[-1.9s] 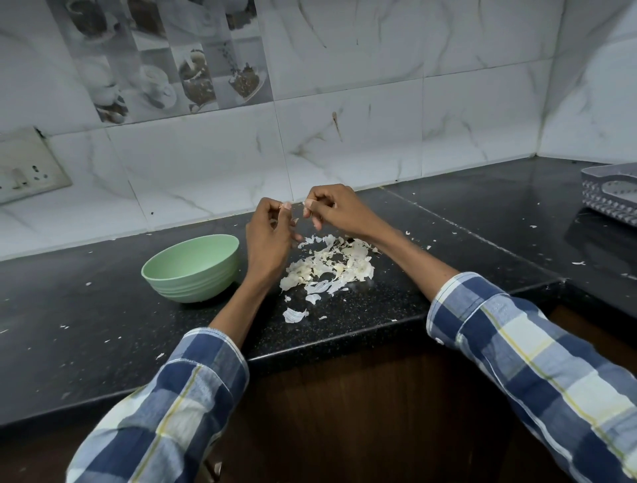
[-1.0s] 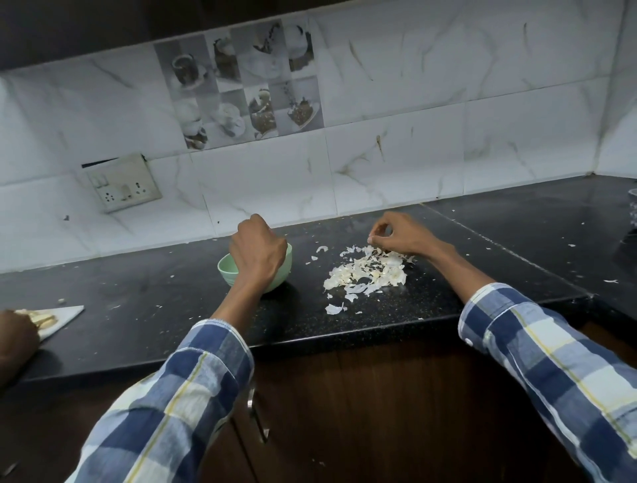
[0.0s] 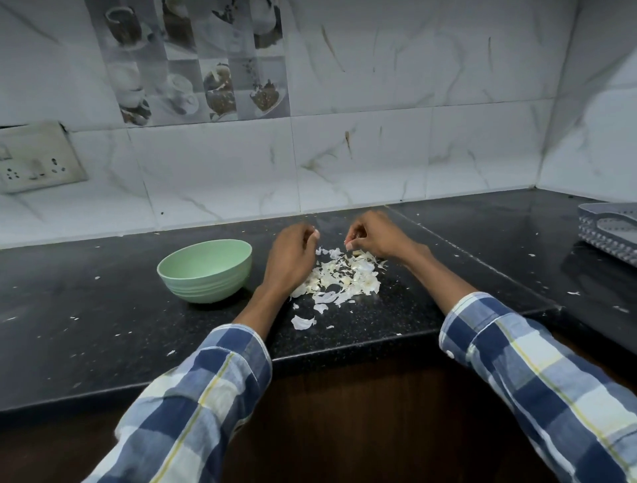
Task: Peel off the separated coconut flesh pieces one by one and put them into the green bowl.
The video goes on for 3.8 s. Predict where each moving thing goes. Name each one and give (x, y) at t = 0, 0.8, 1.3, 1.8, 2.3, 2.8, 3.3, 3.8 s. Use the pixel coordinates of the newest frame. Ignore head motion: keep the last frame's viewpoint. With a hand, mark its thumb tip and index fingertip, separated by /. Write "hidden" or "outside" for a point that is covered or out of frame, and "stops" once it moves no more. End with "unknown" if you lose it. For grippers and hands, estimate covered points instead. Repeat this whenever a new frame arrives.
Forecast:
small pale clove piece: hidden (315, 230) (305, 227) (307, 226) (309, 223) (303, 220) (312, 229) (311, 230)
left hand: (316, 232)/(316, 240) (315, 233)/(313, 234) (301, 227)/(302, 232) (301, 224)/(303, 230) (302, 223)/(303, 226) (295, 221)/(298, 226) (305, 227)/(306, 231) (306, 229)/(311, 234)
right hand: (349, 248)/(349, 245) (324, 233)/(321, 228) (311, 230)/(312, 228) (316, 233)/(313, 226) (318, 227)/(314, 218) (322, 221)/(318, 215) (314, 233)/(319, 227) (319, 232)/(320, 226)

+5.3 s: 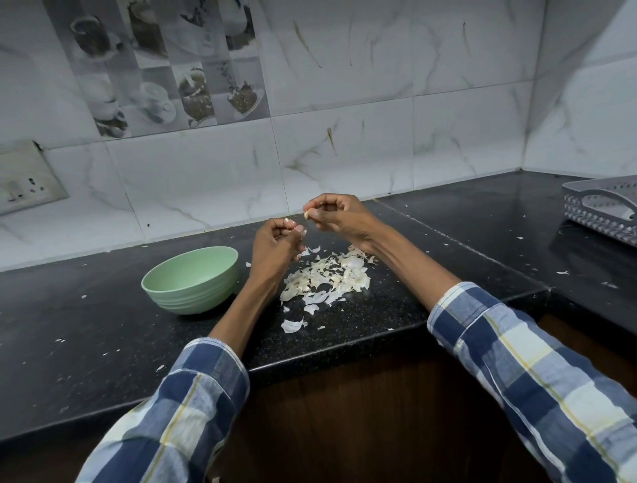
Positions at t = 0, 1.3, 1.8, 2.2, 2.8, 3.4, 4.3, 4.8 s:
small pale clove piece: (307, 214) (229, 251) hidden hidden hidden hidden hidden hidden
left hand: (299, 228)/(293, 228) (196, 221)/(198, 234) (281, 230)/(284, 245) (293, 242)/(299, 257) (313, 260)/(304, 270) (328, 259)/(317, 256) (287, 250)/(299, 251) (284, 243)/(305, 252)
right hand: (310, 218)/(308, 212) (236, 250)/(233, 246) (294, 285)/(289, 281) (319, 256)/(316, 253) (335, 279)/(329, 271) (326, 254)/(323, 244) (347, 255)/(341, 247) (330, 253)/(330, 242)

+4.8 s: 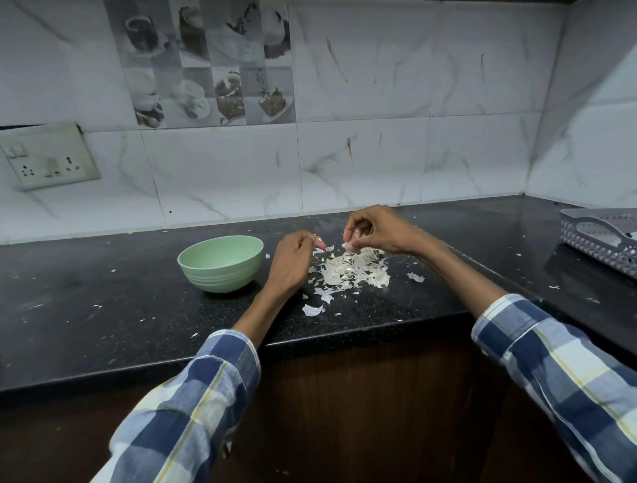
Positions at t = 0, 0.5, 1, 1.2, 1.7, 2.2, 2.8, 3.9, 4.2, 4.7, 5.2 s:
left hand: (307, 238)/(325, 248) (309, 233)/(308, 250) (290, 236)/(292, 242) (294, 233)/(294, 243) (300, 231)/(297, 250) (310, 241)/(306, 248) (318, 242)/(315, 250) (303, 235)/(301, 246) (305, 237)/(305, 248) (319, 240)/(317, 251) (308, 252)/(317, 266)
right hand: (347, 251)/(348, 241) (331, 247)/(333, 241) (325, 237)/(310, 234) (326, 246)/(319, 247) (328, 252)/(325, 249) (335, 237)/(330, 226) (318, 242)/(321, 233) (351, 262)/(343, 259) (340, 252)/(333, 248) (351, 239)/(339, 241) (321, 250)/(324, 248)

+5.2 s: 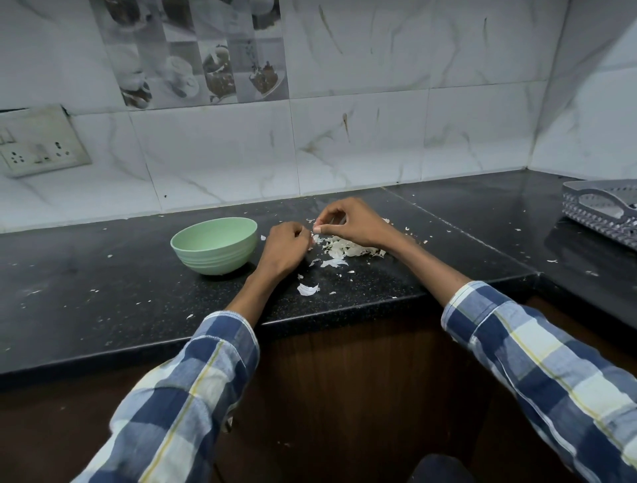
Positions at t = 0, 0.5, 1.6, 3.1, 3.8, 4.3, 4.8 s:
small pale clove piece: (314, 228) (306, 237) (317, 223) (306, 217) (306, 218) (310, 215) (305, 213)
left hand: (303, 234)/(313, 247) (297, 235)/(306, 246) (314, 218)/(313, 230) (305, 218)/(300, 219) (294, 219)/(301, 227) (307, 217)/(303, 214) (299, 206)/(306, 218)
right hand: (315, 231)/(319, 229) (308, 242)/(315, 236) (322, 229)/(319, 224) (310, 223)/(312, 217) (311, 213)/(315, 228) (312, 218)/(315, 223) (310, 213)/(313, 223)

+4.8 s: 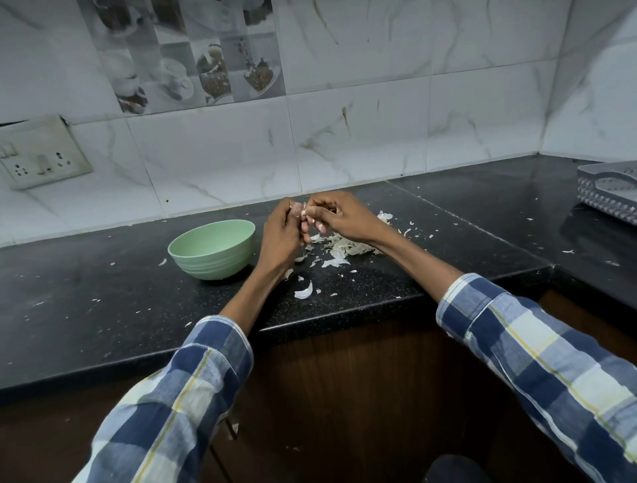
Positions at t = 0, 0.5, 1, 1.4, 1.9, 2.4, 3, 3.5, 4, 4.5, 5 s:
left hand: (297, 205)/(305, 217) (303, 213)/(302, 214) (300, 212)/(301, 219) (301, 214)/(302, 219) (302, 218)/(302, 223) (303, 213)/(299, 220) (301, 216)/(302, 218) (311, 208)/(308, 215) (305, 221)/(304, 222) (308, 221)/(308, 220) (310, 214)/(308, 219)
right hand: (309, 211)/(313, 222) (312, 213)/(312, 220) (313, 217)/(312, 223) (316, 217)/(313, 223) (315, 217)/(316, 227) (312, 217)/(315, 212) (313, 212)/(312, 210) (316, 213)/(317, 208) stops

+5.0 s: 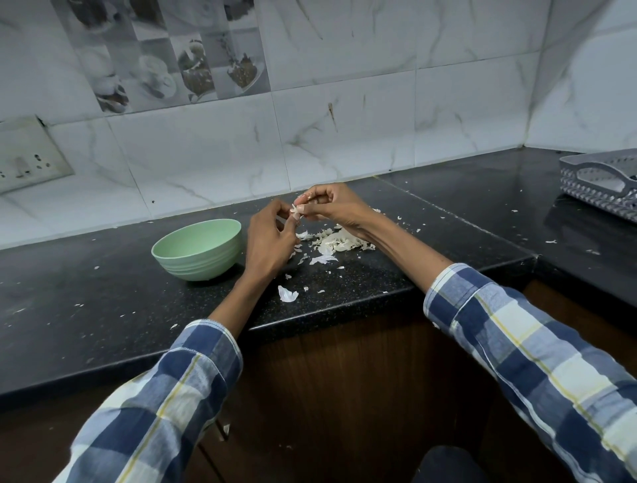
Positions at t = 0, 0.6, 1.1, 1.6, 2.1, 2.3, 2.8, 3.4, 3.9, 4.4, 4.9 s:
small pale clove piece: (296, 210) (296, 213) (295, 211) (305, 198) (310, 193) (309, 199) (303, 194) (230, 214) hidden hidden hidden
left hand: (296, 211)/(295, 216) (300, 218)/(296, 219) (300, 214)/(294, 222) (281, 210)/(283, 225) (287, 224)/(299, 221) (294, 224)/(306, 227) (272, 191)/(285, 198) (193, 208)/(209, 207) (285, 216)/(287, 213) (279, 232)/(287, 230) (274, 230)/(286, 226)
right hand: (301, 214)/(300, 206) (298, 214)/(299, 209) (296, 216)/(295, 212) (306, 200)/(300, 193) (308, 195)/(310, 191) (306, 201)/(311, 194) (307, 197)/(309, 193) (233, 215)/(236, 215) (288, 253)/(288, 251) (296, 235)/(302, 234) (303, 243)/(308, 242)

